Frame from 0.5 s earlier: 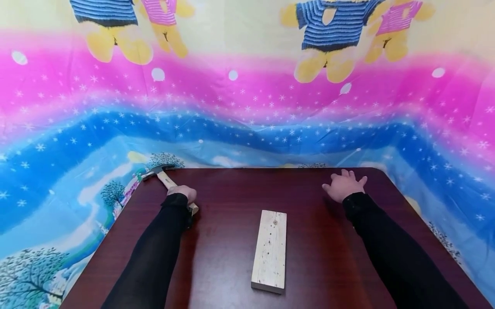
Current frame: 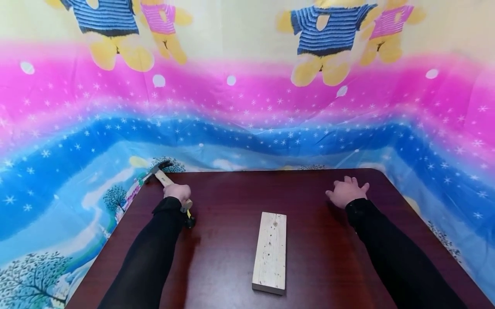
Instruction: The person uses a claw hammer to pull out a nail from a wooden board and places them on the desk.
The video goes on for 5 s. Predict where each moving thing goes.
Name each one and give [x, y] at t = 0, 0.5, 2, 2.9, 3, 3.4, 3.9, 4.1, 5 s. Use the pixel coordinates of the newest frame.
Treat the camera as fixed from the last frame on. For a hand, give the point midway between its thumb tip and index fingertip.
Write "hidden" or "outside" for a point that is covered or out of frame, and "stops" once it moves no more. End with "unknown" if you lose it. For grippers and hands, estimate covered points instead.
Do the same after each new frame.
claw hammer with wooden handle: [175, 172] [178, 153] [302, 183] [273, 185] [268, 189] [265, 198] [256, 198] [252, 196] [247, 193]
pale wooden board: [271, 251] [271, 251] [271, 251] [274, 247] [274, 246] [276, 232] stops
right hand: [332, 188] [321, 174] [285, 195] [273, 199] [270, 204] [266, 214] [258, 211] [252, 210] [250, 209]

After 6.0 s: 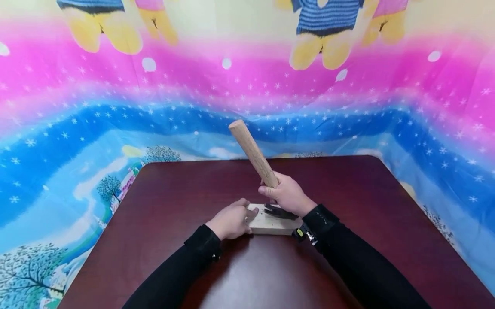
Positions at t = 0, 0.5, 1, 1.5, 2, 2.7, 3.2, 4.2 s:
claw hammer with wooden handle: [265, 172] [264, 176] [265, 182] [262, 181] [270, 176] [298, 173] [341, 182] [350, 194]
small metal nail: hidden hidden hidden hidden hidden hidden [286, 214] [276, 202]
left hand: [256, 222] [256, 227] [257, 227] [257, 227] [258, 225] [257, 222] [257, 225] [266, 199]
right hand: [262, 189] [257, 189] [227, 137] [224, 144] [242, 135] [294, 123] [385, 138] [446, 155]

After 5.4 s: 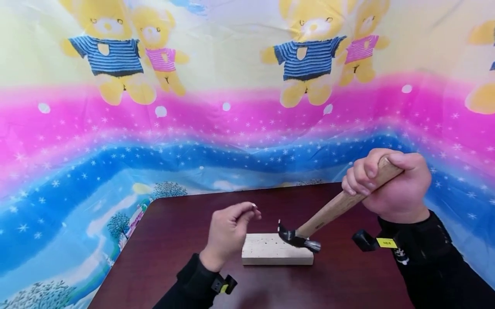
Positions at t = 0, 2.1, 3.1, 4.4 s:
claw hammer with wooden handle: [334, 208] [329, 212] [290, 208] [223, 246]
left hand: [256, 214] [173, 254] [289, 211] [227, 237]
right hand: [386, 169] [372, 173] [316, 170] [313, 154]

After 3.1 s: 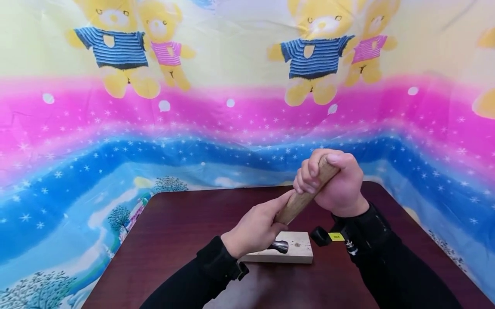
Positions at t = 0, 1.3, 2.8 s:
claw hammer with wooden handle: [294, 207] [225, 243] hidden
left hand: [292, 210] [228, 234] unknown
right hand: [323, 169] [317, 153] unknown

